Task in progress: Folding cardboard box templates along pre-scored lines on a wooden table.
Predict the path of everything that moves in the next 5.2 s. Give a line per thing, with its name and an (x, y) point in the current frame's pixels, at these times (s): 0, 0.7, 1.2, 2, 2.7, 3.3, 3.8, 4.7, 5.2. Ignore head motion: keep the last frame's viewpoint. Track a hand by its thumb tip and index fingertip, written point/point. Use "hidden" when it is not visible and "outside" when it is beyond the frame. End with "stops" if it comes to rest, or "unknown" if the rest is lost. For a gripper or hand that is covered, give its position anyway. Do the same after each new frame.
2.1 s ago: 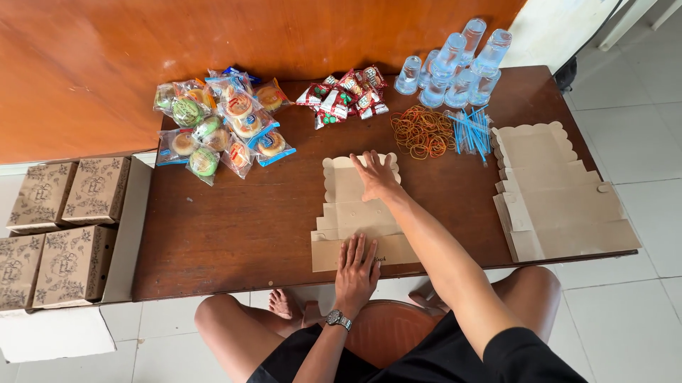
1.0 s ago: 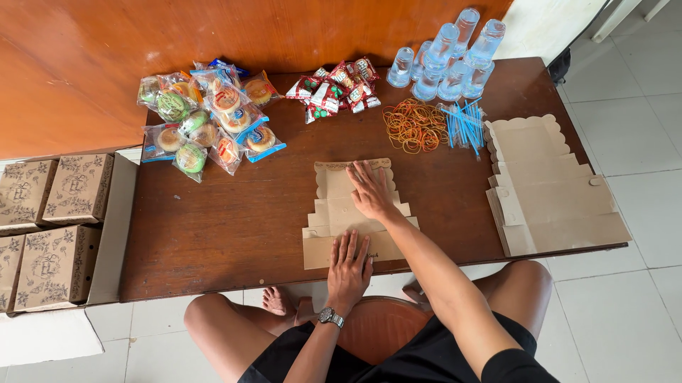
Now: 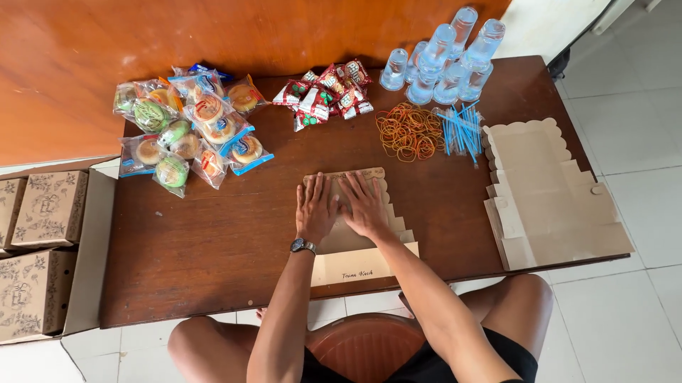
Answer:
left hand: (337, 197)/(329, 177) (332, 202)/(318, 176) (331, 204)/(318, 176) (333, 200)/(317, 175) (333, 198)/(317, 175) (351, 189)/(339, 167) (363, 191)/(353, 173) (327, 197)/(313, 177) (364, 253)/(363, 238)
right hand: (344, 207)/(339, 181) (330, 193)/(334, 178) (313, 201)/(318, 176) (335, 197)/(339, 174) (348, 197)/(357, 171) (359, 202)/(363, 170) (359, 200)/(363, 171) (350, 197)/(361, 171) (349, 197)/(358, 173)

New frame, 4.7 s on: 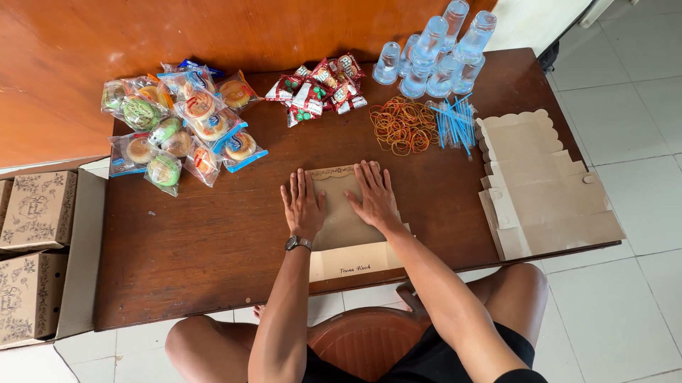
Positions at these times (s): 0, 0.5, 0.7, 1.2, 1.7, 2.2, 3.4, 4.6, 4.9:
brown cardboard box template: (344, 223) (343, 223) (344, 223) (346, 223) (347, 221) (347, 222) (351, 239) stops
left hand: (323, 193)/(308, 173) (361, 248)/(360, 233) (363, 262)/(365, 246) (362, 258)/(362, 250) (362, 259)/(363, 249) (362, 259)/(362, 248) (362, 258)/(359, 258) (358, 264)/(353, 263) (357, 260)/(354, 261)
right hand: (345, 192)/(355, 165) (344, 193)/(353, 168) (343, 193)/(352, 168) (350, 175)/(347, 173) (350, 173)/(343, 159) (352, 174)/(348, 164) (355, 241)/(353, 234) (352, 237)/(350, 208) (352, 238)/(349, 209)

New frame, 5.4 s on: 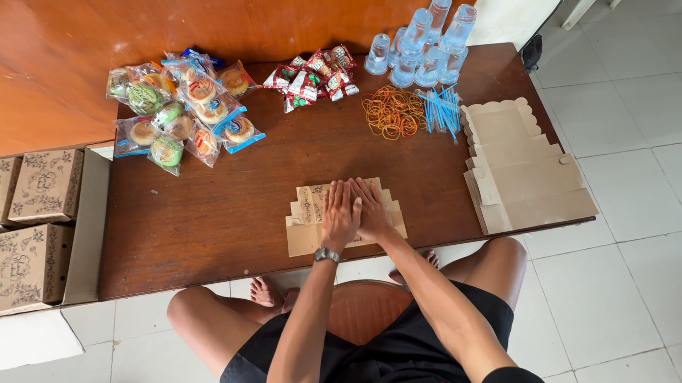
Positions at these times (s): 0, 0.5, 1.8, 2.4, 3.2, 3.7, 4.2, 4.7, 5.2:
left hand: (358, 198)/(349, 185) (354, 201)/(342, 187) (328, 210)/(314, 189) (326, 214)/(315, 191) (326, 213)/(313, 190) (328, 211)/(313, 189) (334, 207)/(318, 189) (340, 208)/(331, 188) (326, 227)/(316, 205)
right hand: (346, 216)/(345, 185) (348, 215)/(345, 185) (346, 215)/(347, 184) (316, 211)/(321, 189) (323, 213)/(330, 187) (346, 204)/(354, 180) stops

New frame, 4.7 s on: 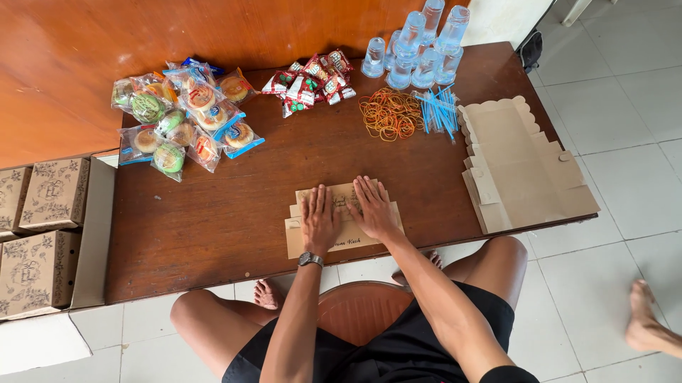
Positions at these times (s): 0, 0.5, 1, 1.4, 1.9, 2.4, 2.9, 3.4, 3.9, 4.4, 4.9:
brown cardboard box template: (341, 217) (341, 218) (342, 217) (342, 217) (338, 204) (338, 202) (339, 201) (336, 189) (336, 187) (331, 192) (341, 189)
left hand: (339, 207)/(330, 189) (325, 226)/(315, 206) (338, 243)/(339, 241) (340, 243)/(338, 243) (337, 244)/(339, 241) (337, 243)/(339, 239) (344, 240)/(332, 218) (334, 229)/(334, 216) (328, 236)/(333, 232) (358, 246)/(336, 232) (319, 249)/(318, 231)
right hand: (347, 206)/(353, 180) (347, 206)/(353, 181) (355, 210)/(353, 200) (339, 230)/(337, 222) (340, 199)/(334, 182) (337, 195)/(337, 177) (377, 229)/(386, 204) (390, 224)/(403, 192) (396, 216)/(395, 211) (395, 229)/(392, 225) (402, 224)/(401, 221)

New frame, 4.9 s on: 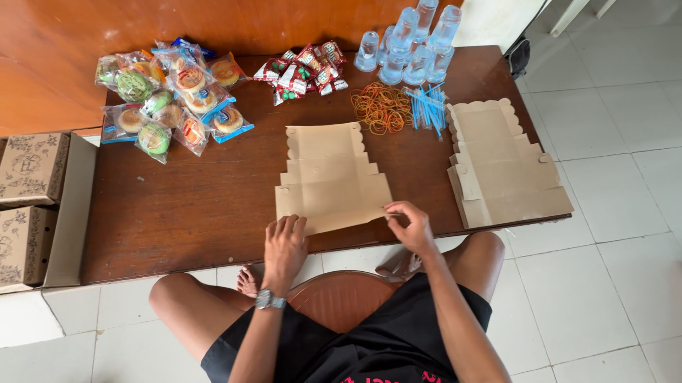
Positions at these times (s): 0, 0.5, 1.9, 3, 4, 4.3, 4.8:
left hand: (305, 239)/(304, 221) (279, 247)/(277, 209) (294, 200)/(287, 206) (333, 199)/(329, 176) (333, 202)/(327, 179) (333, 202)/(326, 179) (317, 201)/(313, 182)
right hand: (387, 217)/(386, 214) (408, 204)/(410, 201) (381, 178)/(388, 160) (372, 176)/(377, 165) (331, 197)/(342, 172) stops

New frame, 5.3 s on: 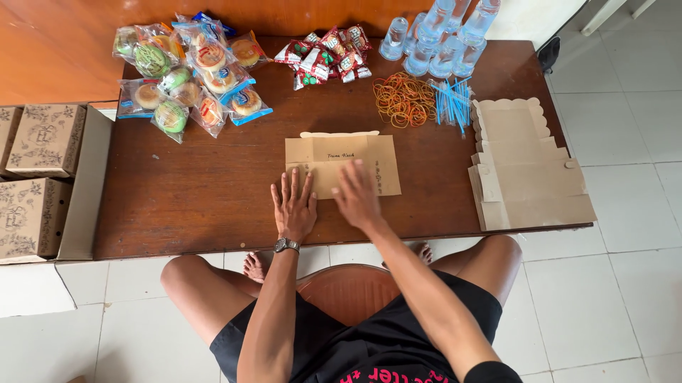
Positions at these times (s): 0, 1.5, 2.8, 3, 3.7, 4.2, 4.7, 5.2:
brown cardboard box template: (342, 166) (341, 167) (341, 167) (340, 166) (337, 146) (327, 158) (336, 172) (340, 165)
left hand: (315, 194)/(311, 174) (314, 193)/(310, 172) (315, 197)/(311, 174) (315, 196)/(311, 174) (317, 197)/(302, 172) (281, 223)/(267, 202) (299, 212)/(293, 200) (331, 216)/(329, 201)
right hand: (332, 187)/(337, 169) (371, 190)/(379, 170) (359, 168)/(361, 138) (359, 169)/(361, 138) (364, 117)/(362, 114) (371, 192)/(367, 194) (365, 228)/(364, 224) (358, 228)/(362, 217)

